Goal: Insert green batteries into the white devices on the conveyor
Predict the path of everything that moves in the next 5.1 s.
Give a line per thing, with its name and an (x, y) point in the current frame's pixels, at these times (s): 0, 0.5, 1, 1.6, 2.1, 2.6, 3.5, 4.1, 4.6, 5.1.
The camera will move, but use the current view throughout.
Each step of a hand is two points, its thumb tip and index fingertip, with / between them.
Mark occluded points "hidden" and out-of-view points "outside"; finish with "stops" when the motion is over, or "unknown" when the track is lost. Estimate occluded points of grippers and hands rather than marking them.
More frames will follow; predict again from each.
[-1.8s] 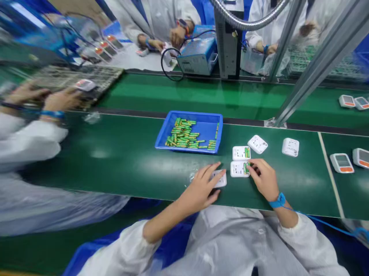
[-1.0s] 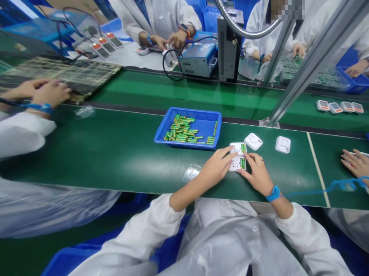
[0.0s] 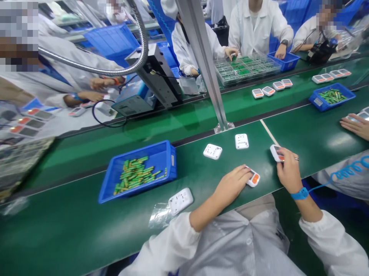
white device with orange-trimmed display: (180, 201) (180, 201) (182, 199) (197, 179) (207, 179) (209, 175) (210, 166) (210, 161) (206, 163) (207, 162)
white device with orange-trimmed display: (251, 177) (266, 160) (285, 135) (285, 135) hidden hidden hidden hidden hidden hidden
white device with orange-trimmed display: (277, 153) (279, 152) (295, 129) (295, 129) hidden hidden hidden hidden hidden hidden
white device with orange-trimmed display: (213, 152) (213, 152) (213, 152) (223, 167) (219, 177) (197, 165) stops
white device with orange-trimmed display: (242, 141) (242, 141) (242, 141) (242, 141) (242, 141) (242, 140) (224, 144) stops
handful of green batteries: hidden hidden hidden hidden hidden hidden (147, 164) (191, 148) (204, 160) (206, 162)
left hand: (246, 183)/(253, 177) (258, 180)/(265, 168) (188, 206)/(189, 194) (201, 178)/(200, 171) (216, 187)/(210, 169) (223, 178)/(222, 163) (219, 163)/(221, 156) (212, 168)/(202, 154) stops
right hand: (279, 163)/(273, 152) (267, 169)/(263, 156) (249, 144)/(250, 134) (232, 175)/(220, 168) (230, 183)/(219, 178) (238, 141)/(244, 131) (150, 168)/(146, 167) (188, 151)/(195, 148) (205, 164)/(207, 162) (209, 169)/(205, 165)

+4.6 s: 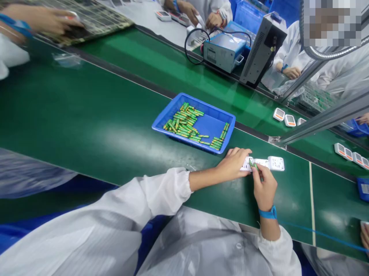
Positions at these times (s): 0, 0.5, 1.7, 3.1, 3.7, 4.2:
white device with orange-trimmed display: (247, 164) (247, 164) (245, 169) (323, 193) stops
handful of green batteries: (253, 163) (252, 166) (248, 171) hidden hidden hidden
handful of green batteries: hidden hidden hidden hidden (202, 134) (195, 138)
left hand: (247, 172)/(251, 153) (247, 171)/(250, 155) (243, 179)/(250, 165) (254, 176)/(263, 171) (254, 178)/(267, 170) (255, 173)/(261, 168)
right hand: (254, 169)/(252, 166) (251, 174)/(247, 166) (250, 173)/(250, 170) (286, 165)/(282, 158) (201, 139)/(202, 138) (197, 144)/(193, 139)

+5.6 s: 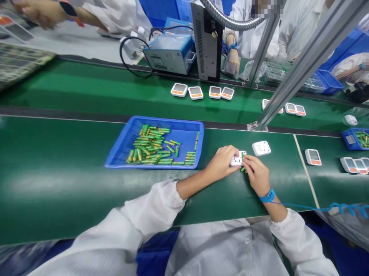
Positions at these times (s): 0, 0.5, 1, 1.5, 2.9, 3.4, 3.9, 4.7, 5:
white device with orange-trimmed display: (238, 158) (240, 160) (239, 160) (246, 165) (304, 153) stops
white device with orange-trimmed display: (261, 148) (261, 148) (261, 148) (261, 148) hidden (234, 159) (236, 160) (235, 164) (235, 164)
handful of green batteries: (243, 162) (246, 159) (244, 159) (251, 165) hidden hidden hidden hidden hidden
handful of green batteries: hidden hidden hidden hidden (164, 138) (244, 149) (249, 163) (243, 165) (241, 164)
left hand: (240, 166)/(238, 157) (241, 170)/(238, 158) (241, 168)/(238, 159) (244, 174)/(247, 163) unknown
right hand: (244, 163)/(239, 161) (249, 156)/(255, 152) (246, 165)/(241, 155) (247, 169)/(244, 161) (172, 142)/(169, 144) (245, 152)/(241, 148) (248, 165)/(243, 161) (241, 168)/(238, 165) (241, 169)/(237, 163)

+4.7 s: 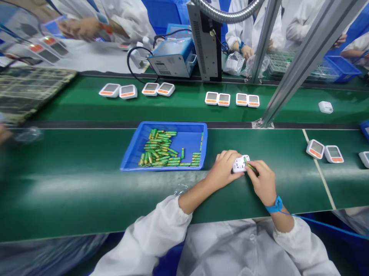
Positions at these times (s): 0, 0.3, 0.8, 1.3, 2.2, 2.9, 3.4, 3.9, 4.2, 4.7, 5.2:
white device with orange-trimmed display: (241, 163) (241, 164) (241, 163) (241, 164) (241, 164) (244, 165) (252, 167) (282, 162) (308, 157) (314, 153) (321, 154)
white device with orange-trimmed display: (326, 107) (326, 107) (326, 107) (326, 107) (326, 107) (326, 107) (326, 107) (326, 107) (326, 107) (326, 107) (335, 83)
white device with orange-trimmed display: (363, 117) (363, 117) (363, 117) (363, 117) (363, 117) (363, 117) (363, 117) (363, 117) (363, 117) (363, 117) (340, 112)
left hand: (242, 173)/(242, 158) (242, 173)/(241, 158) (243, 173)/(241, 157) (243, 174)/(242, 158) (243, 174)/(242, 158) (245, 174)/(247, 158) (245, 173)/(250, 161) (252, 176)/(261, 158) (244, 168)/(245, 158) unknown
right hand: (247, 167)/(244, 165) (247, 168)/(243, 162) (251, 170)/(244, 165) (254, 165)/(249, 159) (250, 161)/(244, 157) (252, 162)/(248, 155) (250, 173)/(245, 161) (284, 172)/(275, 161) (304, 165)/(308, 150) (308, 150)/(311, 143) (327, 110)/(332, 109)

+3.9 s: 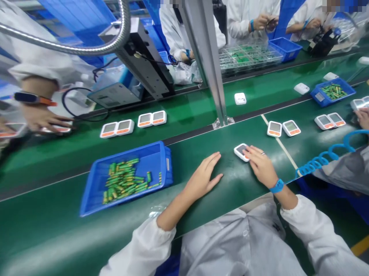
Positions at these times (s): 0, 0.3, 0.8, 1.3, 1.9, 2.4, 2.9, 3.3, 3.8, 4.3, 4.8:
white device with orange-trimmed display: (242, 152) (266, 138) (275, 132) (280, 130) stops
white device with orange-trimmed display: (240, 98) (240, 98) (240, 98) (224, 94) (199, 157) (193, 170) hidden hidden hidden (188, 168) (189, 167)
white device with orange-trimmed display: (302, 88) (302, 88) (302, 88) (288, 87) (238, 148) hidden hidden hidden (212, 156) stops
handful of green batteries: hidden hidden hidden hidden hidden hidden (149, 177) (146, 178) (127, 185) (207, 152) (213, 157)
left hand: (221, 174)/(222, 155) (212, 169)/(214, 159) unknown
right hand: (251, 159)/(240, 152) (268, 146)/(268, 131) (271, 131)/(274, 123) (280, 88)/(286, 85) (242, 154)/(239, 141) (186, 163)/(181, 155) (150, 180)/(150, 178) (150, 182)/(150, 182) (120, 190)/(127, 182) (201, 158)/(206, 153) (211, 161)/(213, 157)

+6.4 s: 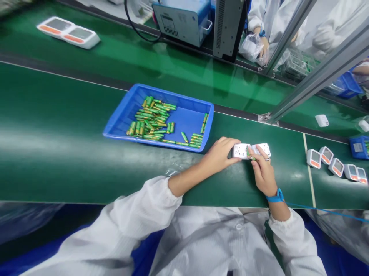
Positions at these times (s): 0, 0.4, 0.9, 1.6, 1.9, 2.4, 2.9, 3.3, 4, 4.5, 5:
white device with orange-trimmed display: (242, 151) (242, 151) (237, 161) (237, 169) (236, 168) (246, 172) (293, 149) (295, 149) (299, 148) stops
white device with orange-trimmed display: (261, 150) (261, 150) (261, 150) (261, 150) (261, 150) (261, 150) (263, 150) (240, 150) (237, 150) hidden hidden
white device with orange-trimmed display: (322, 120) (322, 120) (322, 120) (322, 120) (322, 120) (322, 120) (322, 120) (322, 120) (253, 147) hidden hidden
handful of green batteries: (251, 155) (250, 154) (252, 160) (244, 168) (243, 168) (253, 172) hidden hidden hidden hidden hidden
left hand: (240, 158)/(241, 145) (240, 158)/(241, 146) (235, 169)/(241, 155) (233, 180)/(240, 162) (234, 178)/(238, 161) (237, 177)/(248, 167) (254, 158)/(264, 150) (231, 158)/(240, 151) (236, 160)/(242, 145) (238, 157)/(242, 146) (240, 154)/(243, 146)
right hand: (253, 161)/(246, 153) (252, 161)/(246, 151) (255, 166)/(251, 158) (248, 166)/(247, 165) (245, 173)/(241, 164) (246, 175)/(250, 160) (294, 158)/(291, 150) (286, 129)/(290, 125) (266, 162)/(264, 149) (179, 127)/(169, 126) (178, 130)/(177, 131)

